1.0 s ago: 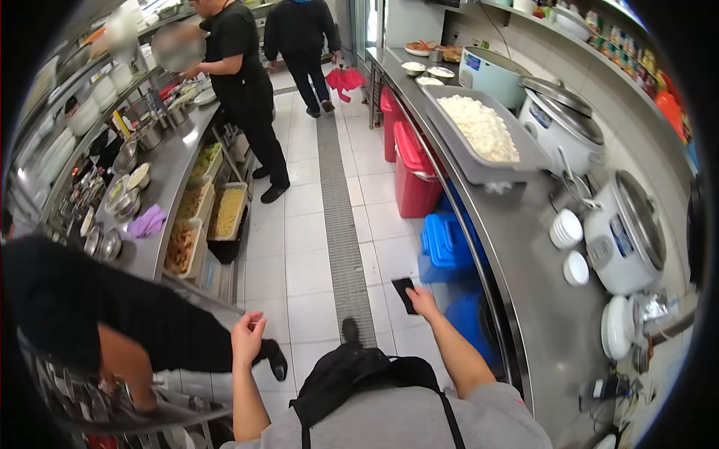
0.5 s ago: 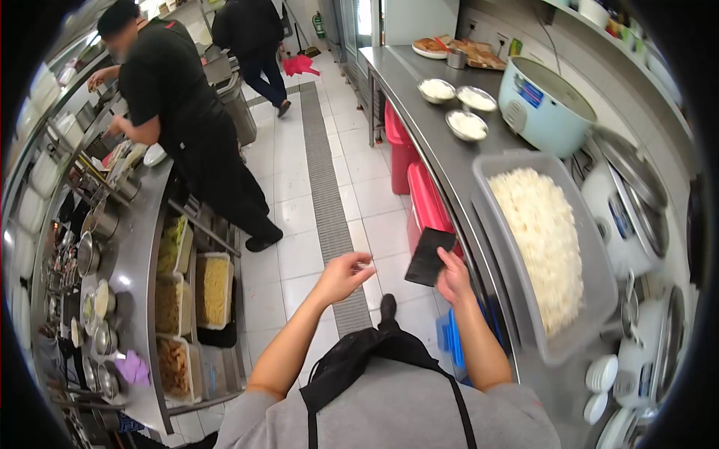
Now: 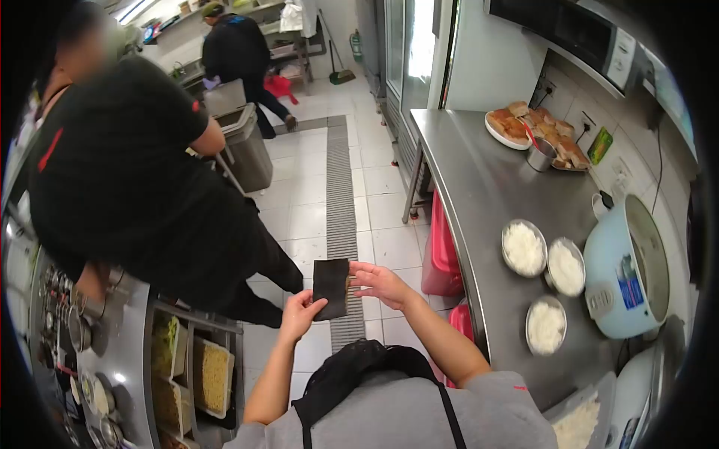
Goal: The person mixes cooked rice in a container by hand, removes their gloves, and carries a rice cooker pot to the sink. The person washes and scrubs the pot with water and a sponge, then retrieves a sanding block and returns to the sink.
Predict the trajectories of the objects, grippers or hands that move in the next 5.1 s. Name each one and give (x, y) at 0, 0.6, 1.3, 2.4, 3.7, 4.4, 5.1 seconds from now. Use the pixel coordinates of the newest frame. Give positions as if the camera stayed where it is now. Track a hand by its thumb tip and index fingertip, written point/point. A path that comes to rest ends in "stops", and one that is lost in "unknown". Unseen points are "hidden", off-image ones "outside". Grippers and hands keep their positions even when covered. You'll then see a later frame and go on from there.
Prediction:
black sanding block: (330, 288) (375, 154) (261, 213) (230, 139) (299, 75) (285, 59) (264, 76)
left hand: (328, 300)/(326, 300) (370, 163)/(368, 163) (259, 225)/(259, 221) (147, 188)/(147, 189) (234, 61)/(234, 61) (241, 52)/(241, 52) (206, 62)/(205, 63)
right hand: (358, 275)/(348, 266) (381, 148)/(375, 151) (264, 204)/(266, 209) (230, 135)/(231, 135) (295, 75)/(300, 76) (283, 58)/(286, 60) (261, 76)/(265, 77)

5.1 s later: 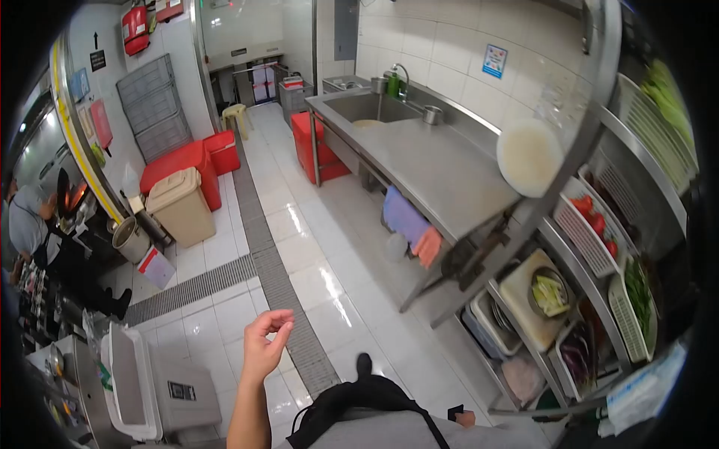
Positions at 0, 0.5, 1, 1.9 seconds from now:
black sanding block: (456, 414) (361, 142) (390, 124) (383, 78)
left hand: (286, 324)/(286, 314) (254, 334)/(257, 338) (236, 191)/(237, 192) (372, 66)/(379, 62)
right hand: (452, 408)/(457, 412) (364, 139)/(364, 138) (396, 116)/(397, 118) (388, 74)/(388, 76)

